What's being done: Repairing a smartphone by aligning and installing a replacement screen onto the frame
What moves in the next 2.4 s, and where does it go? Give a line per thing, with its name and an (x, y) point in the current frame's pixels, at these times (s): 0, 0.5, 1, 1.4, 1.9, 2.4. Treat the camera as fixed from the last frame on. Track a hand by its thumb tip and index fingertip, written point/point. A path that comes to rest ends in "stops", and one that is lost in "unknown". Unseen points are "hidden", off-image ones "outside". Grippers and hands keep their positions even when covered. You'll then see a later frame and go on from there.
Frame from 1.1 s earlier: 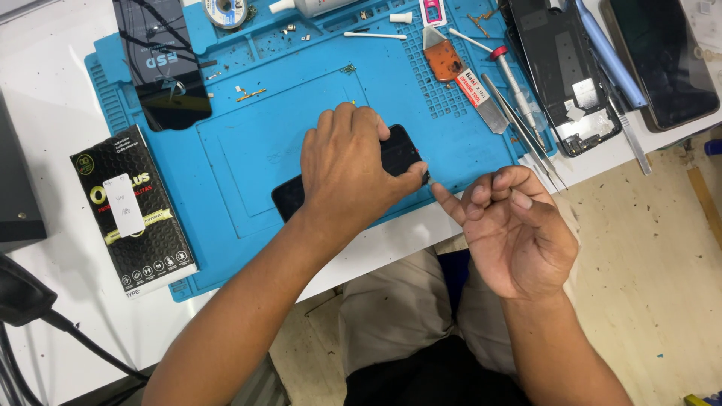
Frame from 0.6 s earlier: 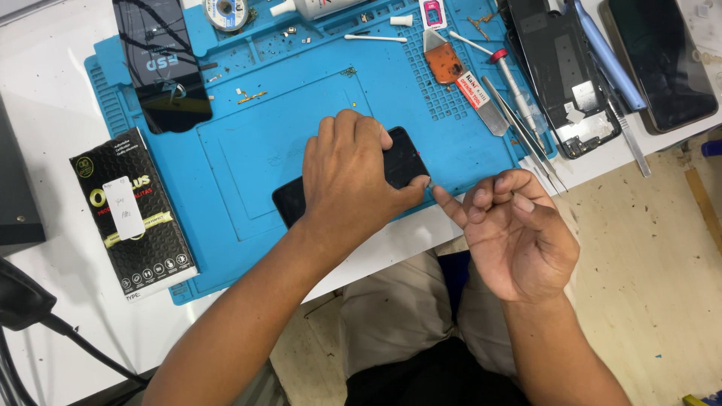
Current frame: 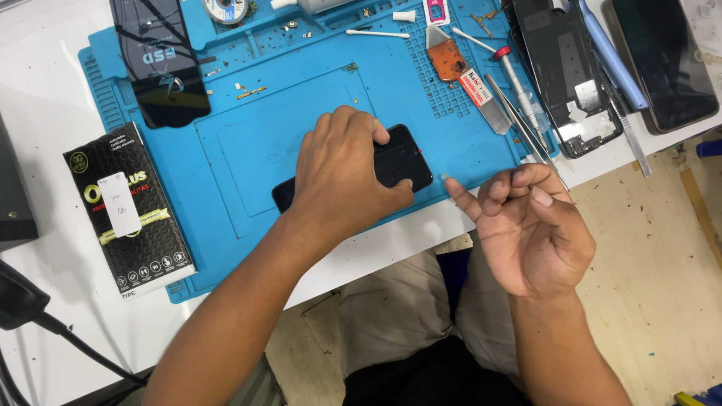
left hand: (408, 187)/(383, 143) (415, 162)/(383, 140) (420, 164)/(383, 140) (365, 146)/(348, 139) (327, 121)/(322, 130) (316, 116)/(313, 127)
right hand: (538, 196)/(522, 187) (526, 202)/(513, 192) (507, 188)/(510, 182) (428, 175)/(430, 166) (412, 181)/(425, 167) (390, 181)/(421, 172)

